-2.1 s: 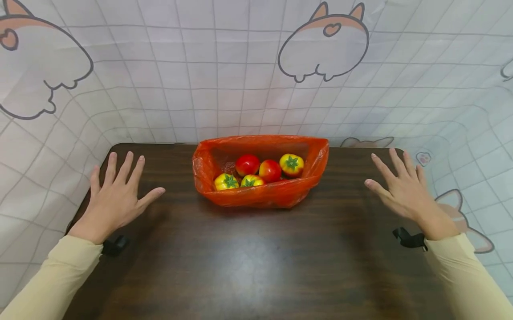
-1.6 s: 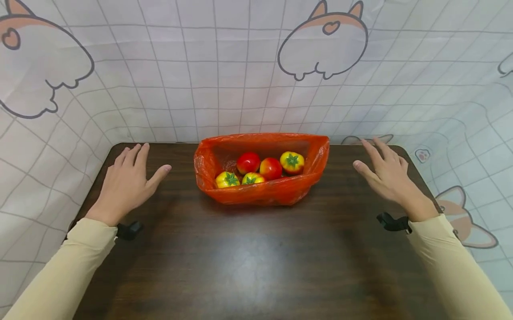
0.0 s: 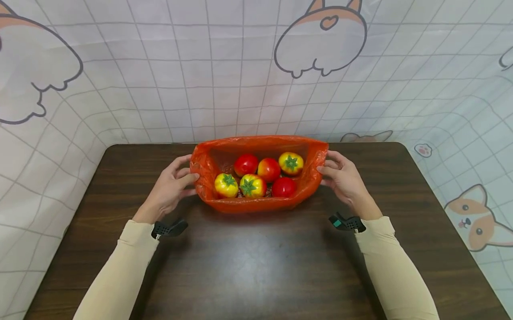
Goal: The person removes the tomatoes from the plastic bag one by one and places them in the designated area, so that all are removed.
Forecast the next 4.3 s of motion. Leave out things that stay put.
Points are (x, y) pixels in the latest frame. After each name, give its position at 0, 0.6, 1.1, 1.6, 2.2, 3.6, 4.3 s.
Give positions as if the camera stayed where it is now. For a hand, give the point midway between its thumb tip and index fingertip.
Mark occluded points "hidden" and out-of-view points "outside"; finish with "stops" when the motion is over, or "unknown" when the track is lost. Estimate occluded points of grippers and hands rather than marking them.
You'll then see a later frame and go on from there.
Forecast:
red plastic bag: (258, 174) (248, 181) (234, 191) (220, 201) (214, 209) (219, 210) (219, 210)
red tomato: (284, 188) (279, 197) (267, 207) (256, 215) (250, 221) stops
yellow tomato with green stem: (291, 164) (285, 168) (273, 176) (263, 184) (257, 188) stops
red and yellow tomato: (269, 170) (262, 175) (251, 184) (240, 192) (235, 197) stops
left hand: (200, 165) (189, 173) (173, 183) (156, 193) (148, 199) (156, 187) (159, 189)
right hand: (314, 159) (306, 166) (295, 177) (285, 185) (281, 192) (248, 204) (252, 210)

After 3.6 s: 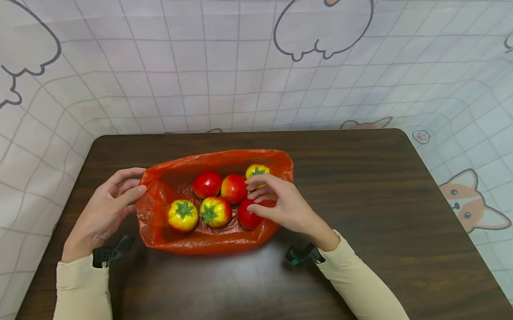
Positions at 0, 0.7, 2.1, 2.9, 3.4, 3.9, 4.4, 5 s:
red tomato: (249, 214) (249, 214) (252, 212) (257, 201) (278, 182) (299, 171) (305, 165) (317, 162)
right hand: (249, 196) (253, 203) (255, 209) (261, 197) (282, 180) (302, 169) (309, 165) (318, 162)

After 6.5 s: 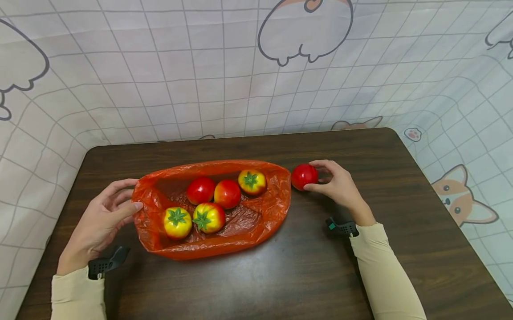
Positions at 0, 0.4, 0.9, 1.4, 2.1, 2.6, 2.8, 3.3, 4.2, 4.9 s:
yellow tomato with green stem: (252, 182) (252, 182) (252, 182) (252, 182) (252, 182) (250, 181) (251, 181) (252, 181) (273, 170) (300, 164)
right hand: (305, 175) (309, 168) (288, 166) (254, 178) (248, 175) (250, 179) (250, 182) (252, 182) (272, 173) (300, 165)

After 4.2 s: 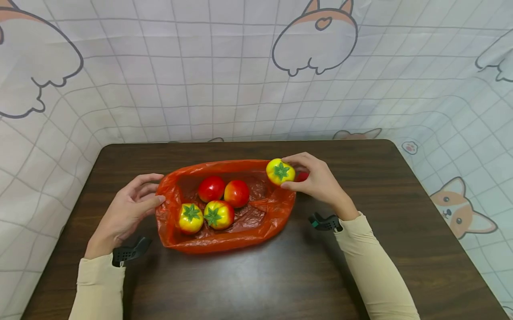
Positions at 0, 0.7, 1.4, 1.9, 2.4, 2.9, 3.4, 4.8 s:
yellow tomato with green stem: (281, 172) (307, 167) (324, 166) (332, 166) (335, 168) (336, 171) (335, 174) (332, 174)
right hand: (280, 174) (306, 168) (322, 168) (329, 168) (333, 169) (332, 172) (331, 175) (333, 169)

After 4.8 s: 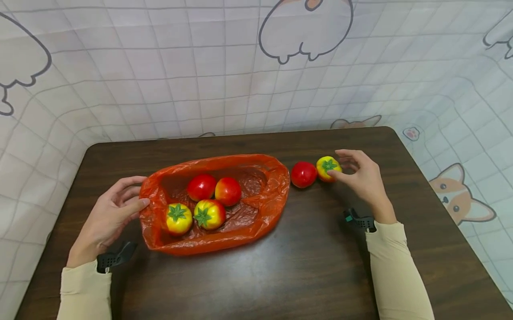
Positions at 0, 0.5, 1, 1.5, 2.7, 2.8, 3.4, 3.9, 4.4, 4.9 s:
right hand: (328, 162) (320, 156) (293, 153) (266, 152) (230, 169) (229, 172) (227, 182) (227, 185) (227, 188) (228, 190)

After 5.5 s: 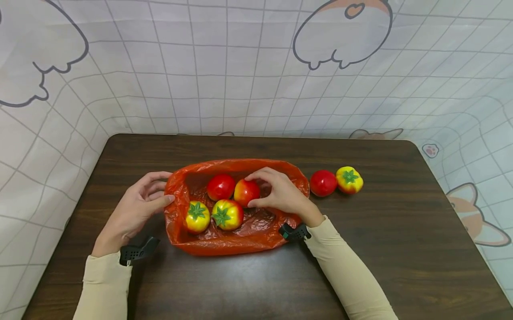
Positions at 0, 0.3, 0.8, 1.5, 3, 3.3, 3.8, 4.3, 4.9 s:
red and yellow tomato: (247, 193) (248, 192) (250, 188) (257, 184) (291, 180) (296, 180) (311, 184) (319, 190) (329, 198)
right hand: (247, 192) (248, 190) (249, 188) (257, 184) (292, 181) (298, 181) (310, 184) (320, 192) (329, 199)

